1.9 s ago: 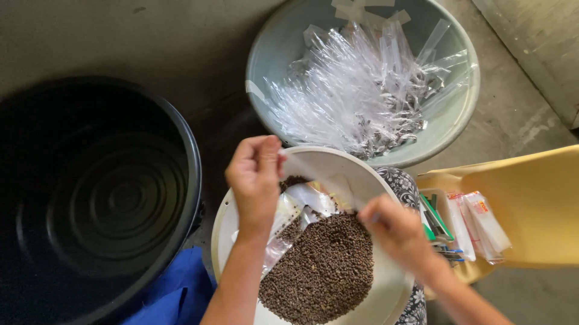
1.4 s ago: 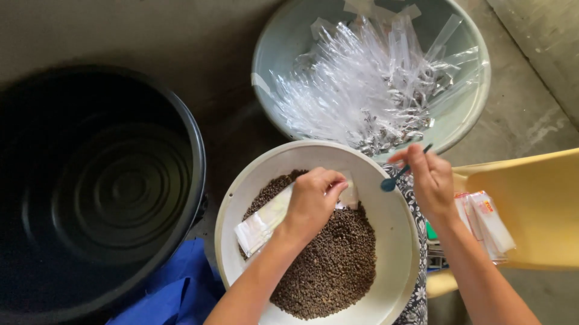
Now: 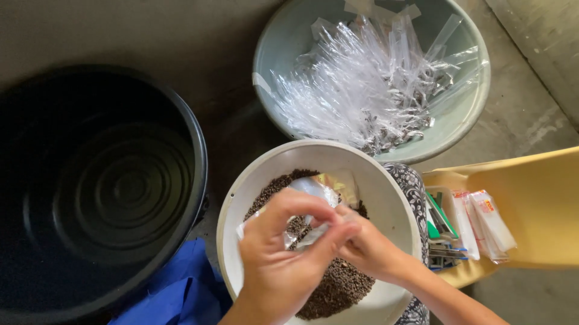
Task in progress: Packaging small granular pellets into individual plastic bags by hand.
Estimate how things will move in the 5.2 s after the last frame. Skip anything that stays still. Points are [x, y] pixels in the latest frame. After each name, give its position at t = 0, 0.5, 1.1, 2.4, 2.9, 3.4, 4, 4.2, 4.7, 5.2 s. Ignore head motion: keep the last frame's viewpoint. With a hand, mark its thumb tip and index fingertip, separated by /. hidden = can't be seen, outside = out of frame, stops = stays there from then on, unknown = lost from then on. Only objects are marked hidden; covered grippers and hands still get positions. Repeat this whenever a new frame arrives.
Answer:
small blue scoop: [367, 238] [365, 258] [356, 228] [396, 175] [388, 194] [375, 224] [409, 193] [390, 229] [362, 204] [378, 215]
narrow clear plastic bag: [324, 229] [327, 217] [332, 221] hidden hidden hidden hidden hidden hidden hidden
narrow clear plastic bag: hidden hidden hidden [345, 188] [301, 260] [350, 242] [362, 214] [330, 207] [340, 212] [339, 234]
left hand: [352, 231]/[333, 216] [313, 192]/[319, 186] [332, 221]/[332, 203] [345, 186]/[346, 184] [350, 278]/[306, 252] [359, 252]/[350, 232] [350, 234]/[355, 246] [313, 198]/[315, 194] [336, 214]/[344, 206] [339, 227]/[340, 224]
right hand: [326, 244]/[315, 226] [350, 254]/[334, 238] [335, 239]/[334, 233] [401, 155]/[380, 168] [341, 251]/[338, 246] [370, 224]/[362, 229] [383, 195]/[385, 197] [370, 239]/[353, 229] [347, 206]/[354, 201] [358, 220]/[352, 228]

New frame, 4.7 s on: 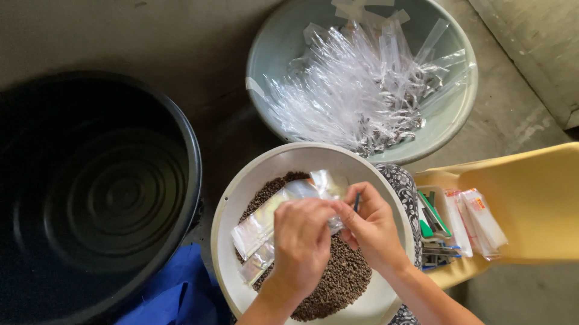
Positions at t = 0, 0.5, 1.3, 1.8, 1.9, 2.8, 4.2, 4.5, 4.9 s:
small blue scoop: [356, 204] [370, 215] [405, 139] [313, 234] [331, 208] hidden [353, 224] [363, 216] [359, 225]
narrow clear plastic bag: [333, 212] [332, 235] hidden hidden hidden hidden hidden hidden hidden
narrow clear plastic bag: hidden hidden [342, 191] [343, 229] [344, 264] [332, 215] [326, 231] [331, 230] [320, 222]
left hand: [329, 215]/[336, 206] [332, 227]/[333, 224] [335, 193]/[332, 189] [357, 229]/[356, 220] [369, 303]/[323, 284] [351, 230]/[320, 204] [326, 226]/[322, 214] [326, 250]/[324, 235] [326, 234]/[331, 236]
right hand: [340, 207]/[347, 202] [351, 220]/[346, 228] [394, 135]/[392, 133] [328, 224]/[317, 214] [336, 224]/[325, 219] [325, 269]/[318, 265] [336, 232]/[332, 231] [339, 225]/[334, 220] [325, 227]/[319, 206]

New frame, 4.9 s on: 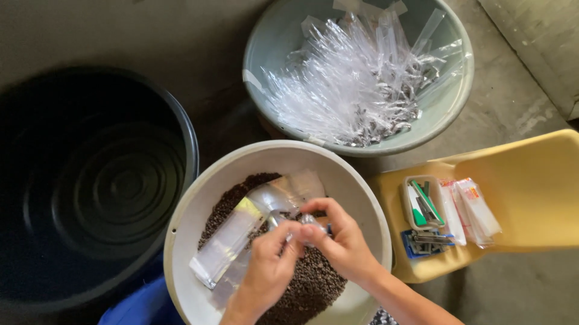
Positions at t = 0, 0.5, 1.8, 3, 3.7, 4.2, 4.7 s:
white basin of pellets: [278, 250] [278, 250] [292, 245] [267, 225] stops
small blue scoop: [340, 228] [335, 240] [384, 188] [316, 203] [333, 199] [337, 213] [342, 228]
narrow clear plastic bag: [300, 226] [258, 187] hidden hidden hidden hidden hidden
narrow clear plastic bag: hidden hidden hidden hidden [302, 246] [296, 198] [284, 201]
left hand: [306, 237]/[312, 239] [202, 159]/[212, 156] [274, 155]/[271, 154] [294, 197]/[299, 189] [312, 253]/[300, 246] [282, 202]/[255, 189] [261, 185]/[263, 180]
right hand: [305, 231]/[300, 210] [315, 236]/[308, 243] [361, 190]/[359, 180] [303, 214]/[293, 197] [334, 186]/[328, 199] [294, 241]/[289, 235] [324, 234]/[306, 224]

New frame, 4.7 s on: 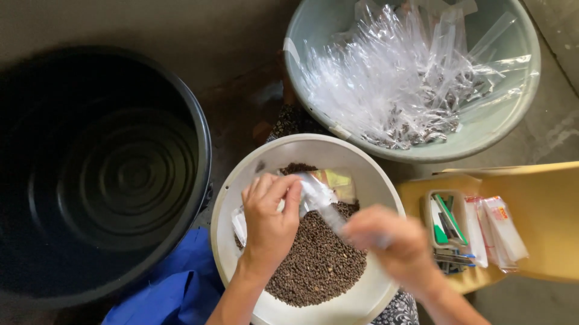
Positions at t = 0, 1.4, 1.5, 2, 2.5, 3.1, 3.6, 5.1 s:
small blue scoop: [384, 241] [419, 155] [421, 151] [343, 202] [337, 222] [365, 215] [402, 205] hidden
narrow clear plastic bag: [324, 206] [316, 126] hidden hidden hidden hidden hidden hidden
narrow clear plastic bag: hidden hidden hidden [334, 186] [316, 242] [321, 210] [340, 196] [332, 222]
left hand: [301, 186]/[303, 181] [283, 123]/[273, 110] [326, 153]/[329, 154] [340, 184]/[344, 182] [326, 254]/[301, 245] [345, 212]/[318, 194] [305, 196]/[316, 197] [322, 194]/[324, 195]
right hand: [361, 244]/[346, 233] [376, 181]/[374, 187] [407, 142]/[408, 149] [348, 188]/[340, 164] [333, 218]/[334, 231] [360, 210]/[346, 203] [374, 209]/[371, 199] [339, 216]/[333, 217]

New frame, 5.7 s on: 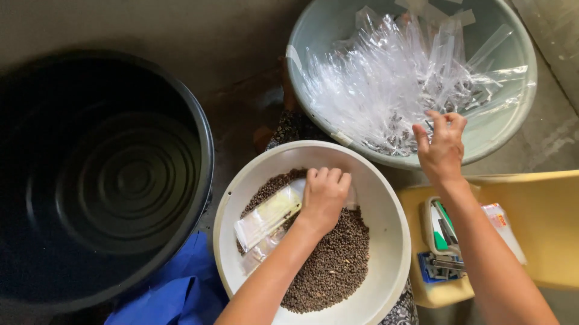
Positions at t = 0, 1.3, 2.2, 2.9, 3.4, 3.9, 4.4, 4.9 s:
small blue scoop: hidden [379, 212] [338, 280] [373, 219] [358, 240] [339, 228] [324, 220] [356, 231]
narrow clear plastic bag: hidden [347, 235] [312, 251] [343, 219] [302, 188] hidden hidden hidden
narrow clear plastic bag: hidden hidden hidden hidden hidden [344, 187] [327, 288] [341, 258]
left hand: [340, 184]/[345, 180] [354, 245]/[344, 228] [308, 198]/[315, 185] [335, 229]/[329, 224] [264, 138]/[266, 142] [344, 192]/[341, 186] [339, 305]/[304, 290] [358, 270]/[340, 243]
right hand: [416, 126]/[428, 115] [382, 210]/[369, 215] [327, 270]/[312, 263] [360, 225]/[349, 225] [338, 236]/[335, 239] [403, 147]/[393, 149] [330, 228]/[327, 234] [355, 225]/[353, 234]

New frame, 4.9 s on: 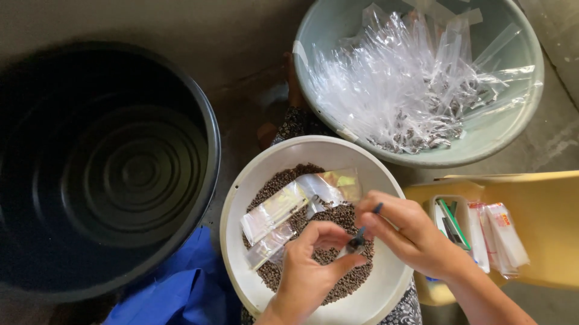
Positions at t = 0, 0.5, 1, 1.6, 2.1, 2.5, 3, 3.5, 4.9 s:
small blue scoop: [365, 227] [354, 252] [343, 277] [365, 221] [407, 172] [431, 144] [402, 175] [362, 217] [344, 207]
narrow clear plastic bag: [349, 252] [340, 224] [324, 256] [347, 229] [307, 186] hidden hidden hidden hidden
narrow clear plastic bag: hidden hidden hidden hidden hidden hidden hidden [332, 260] [338, 243]
left hand: [366, 265]/[349, 237] [380, 240]/[361, 191] [321, 209]/[325, 192] [345, 245]/[342, 230] [284, 149]/[286, 147] [342, 184]/[346, 189] [374, 245]/[372, 234] [348, 268]/[336, 257] [362, 260]/[343, 248]
right hand: [365, 220]/[362, 229] [345, 238]/[337, 222] [332, 270]/[319, 269] [351, 228]/[347, 228] [337, 233]/[335, 236] [421, 139]/[427, 138] [336, 223]/[320, 210] [364, 200]/[357, 213] [340, 228]/[331, 214]

